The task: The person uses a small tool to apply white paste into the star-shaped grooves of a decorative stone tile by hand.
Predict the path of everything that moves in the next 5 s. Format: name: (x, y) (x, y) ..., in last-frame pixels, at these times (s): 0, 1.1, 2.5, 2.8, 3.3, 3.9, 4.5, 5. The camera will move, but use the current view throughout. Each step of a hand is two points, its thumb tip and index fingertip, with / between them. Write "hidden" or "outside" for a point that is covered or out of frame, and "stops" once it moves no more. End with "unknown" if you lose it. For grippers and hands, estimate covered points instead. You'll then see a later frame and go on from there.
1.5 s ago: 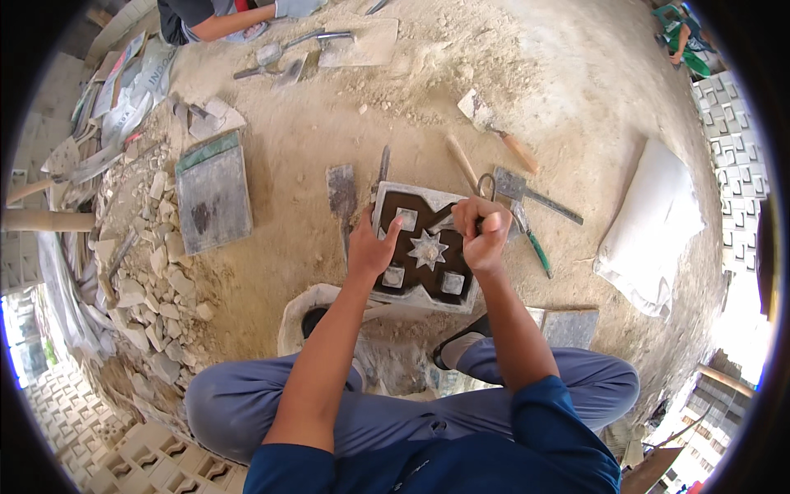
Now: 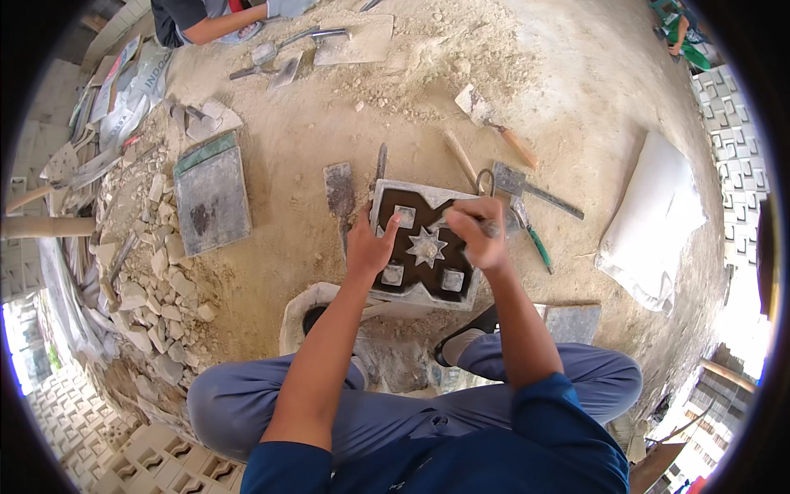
metal tamping rod with flat tip: (462, 221) (499, 213) (437, 204) (423, 204) (430, 208) (443, 218) (446, 207) (440, 217)
right hand: (446, 214)/(464, 232) (545, 188)/(520, 215) (435, 194)/(429, 201) (416, 196)/(420, 204) (424, 201)/(425, 207) (431, 205)/(428, 212) (444, 197)/(436, 210) (446, 219)/(435, 220)

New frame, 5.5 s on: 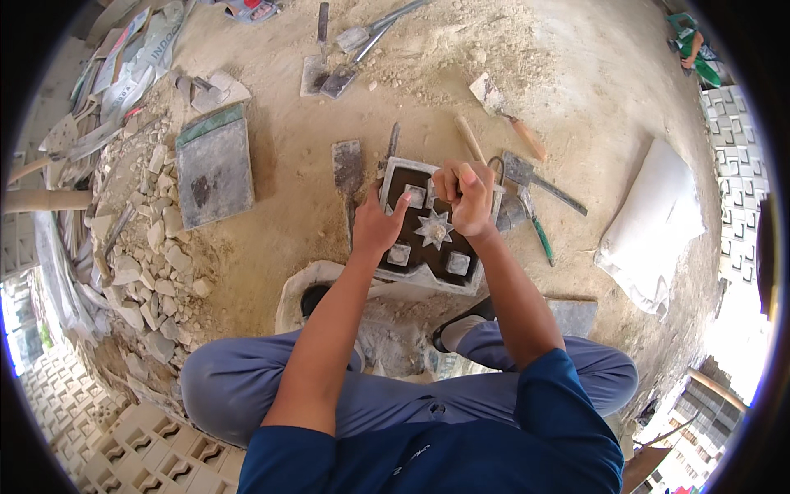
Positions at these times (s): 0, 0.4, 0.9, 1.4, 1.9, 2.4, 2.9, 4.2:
metal tamping rod with flat tip: (457, 190) (468, 194) (465, 190) (464, 196) (461, 195) (468, 204) (475, 201) (429, 226)
left hand: (410, 194)/(383, 182) (410, 194)/(384, 185) (409, 198)/(383, 187) (407, 194)/(382, 184) (410, 194)/(384, 178) (409, 189)/(384, 176) (388, 184)/(376, 180) (383, 185)/(392, 186)
right hand: (476, 170)/(461, 199) (488, 172)/(467, 197) (471, 154)/(455, 189) (491, 180)/(464, 207) (430, 158)/(433, 190) (449, 165)/(451, 200) (461, 172)/(458, 202) (485, 208)/(461, 236)

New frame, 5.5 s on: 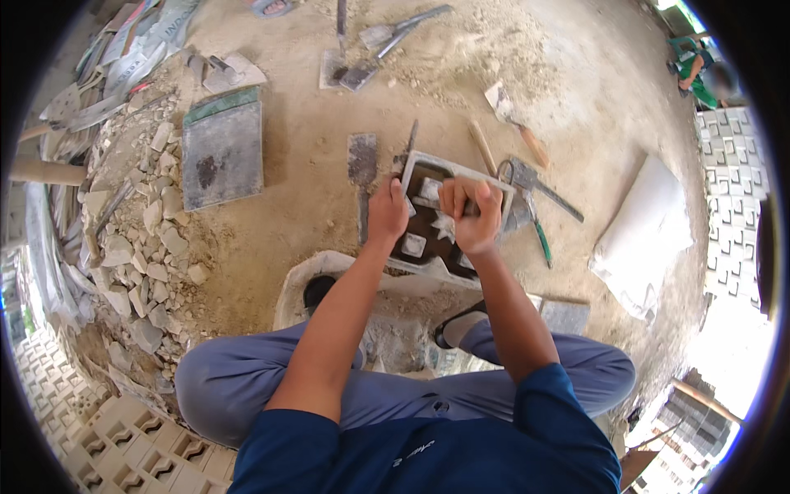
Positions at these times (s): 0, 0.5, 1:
right hand: (498, 184)/(463, 212) (488, 189)/(455, 215) (467, 200)/(462, 221)

